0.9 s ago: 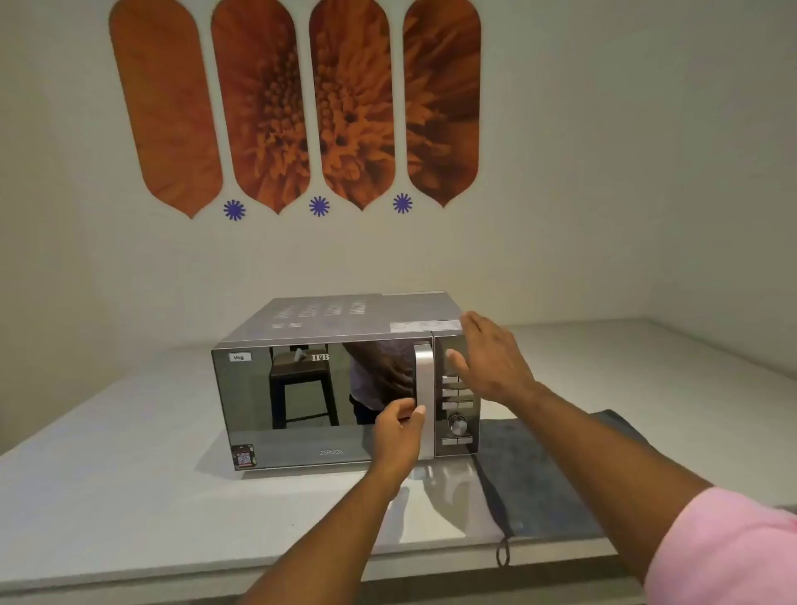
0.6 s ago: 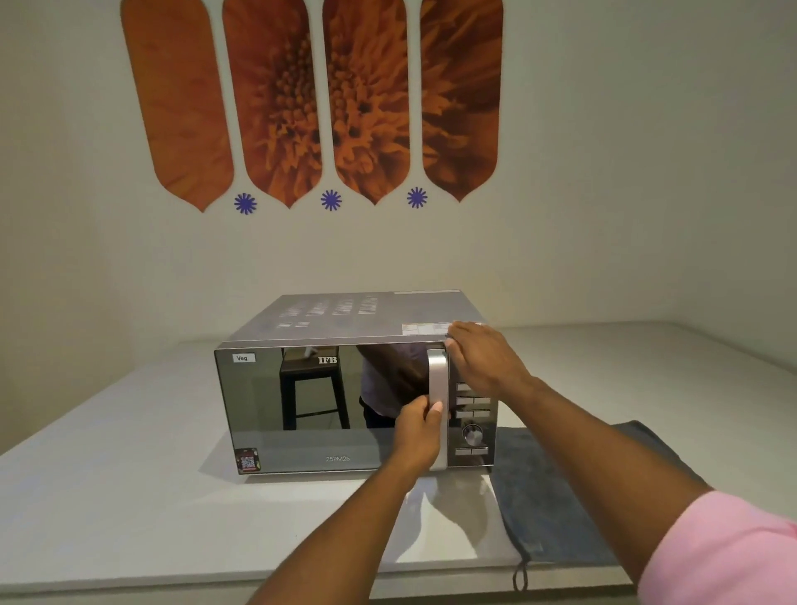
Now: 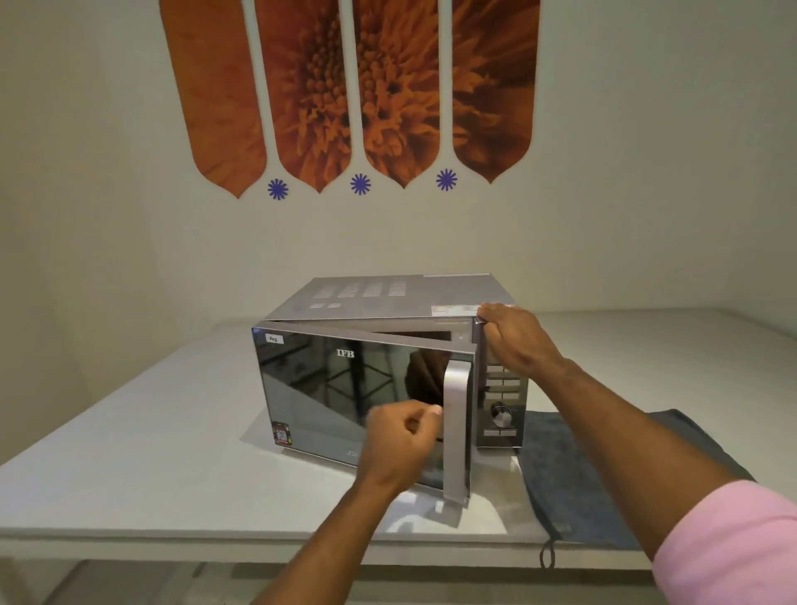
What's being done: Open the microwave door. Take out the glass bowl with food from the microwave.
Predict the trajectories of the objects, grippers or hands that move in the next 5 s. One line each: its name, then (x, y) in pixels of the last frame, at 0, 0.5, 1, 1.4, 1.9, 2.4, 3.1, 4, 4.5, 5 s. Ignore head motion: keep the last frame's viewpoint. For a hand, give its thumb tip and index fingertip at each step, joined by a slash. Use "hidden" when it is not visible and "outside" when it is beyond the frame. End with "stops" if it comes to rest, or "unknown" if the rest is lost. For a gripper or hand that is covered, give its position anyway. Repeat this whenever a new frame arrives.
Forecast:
mirrored microwave door with silver handle: (355, 405) (328, 449) (231, 485) (174, 492) (180, 507) (187, 476) stops
glass bowl with orange food: hidden (382, 371) (382, 371) (382, 371) (382, 371) (382, 371) (380, 371) (390, 389) (459, 432) (580, 457)
left hand: (437, 405)/(435, 435) (359, 341)/(326, 370) (325, 340)/(276, 358) (291, 346)/(249, 350) (301, 346)/(252, 346) (359, 361)/(356, 361) (355, 351)/(359, 361) (350, 367)/(376, 371) (419, 416)/(444, 413) (540, 435)/(553, 433)
right hand: (491, 320)/(482, 328) (486, 324)/(484, 332) (479, 332)/(482, 328) (479, 334)/(483, 328) (475, 338)/(480, 320) (418, 382)/(423, 350) (401, 351)/(395, 355) (412, 372)/(397, 382) (488, 418)/(479, 406) (611, 456)/(613, 442)

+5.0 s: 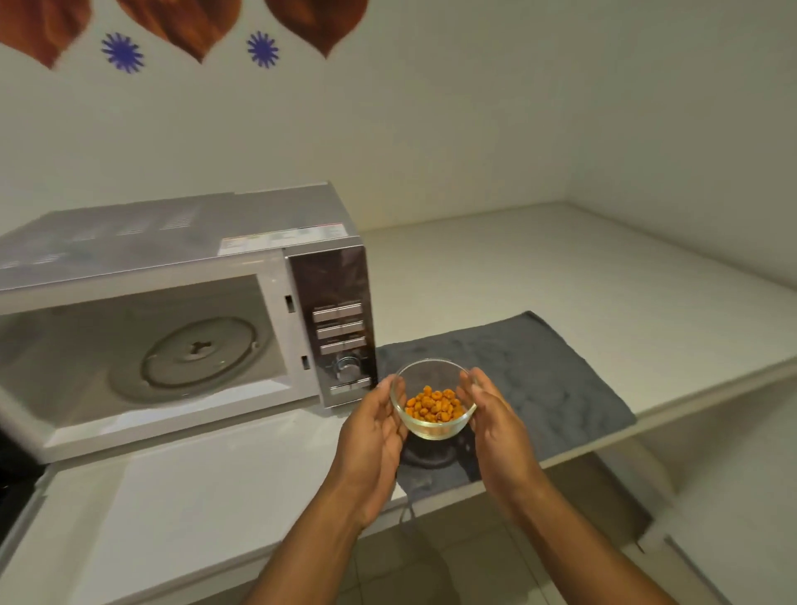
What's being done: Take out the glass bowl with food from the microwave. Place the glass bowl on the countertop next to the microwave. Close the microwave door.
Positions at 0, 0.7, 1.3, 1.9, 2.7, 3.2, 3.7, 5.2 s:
mirrored microwave door with silver handle: (15, 480) (15, 480) (15, 480) outside outside (89, 471) (115, 402) (135, 380)
glass bowl with orange food: (433, 400) (481, 386) (471, 393) (471, 393) (471, 393) (471, 393) (471, 393) hidden
left hand: (387, 387)/(404, 378) (440, 367)/(465, 368) (387, 350)/(401, 351) outside outside outside (88, 334)/(44, 277) (123, 330)/(75, 264)
right hand: (465, 390)/(468, 368) (513, 376)/(516, 366) (528, 348)/(547, 314) (263, 284)/(281, 230) (266, 282)/(282, 261) (239, 261)/(267, 262) (245, 262)/(271, 272) (289, 262)/(288, 272)

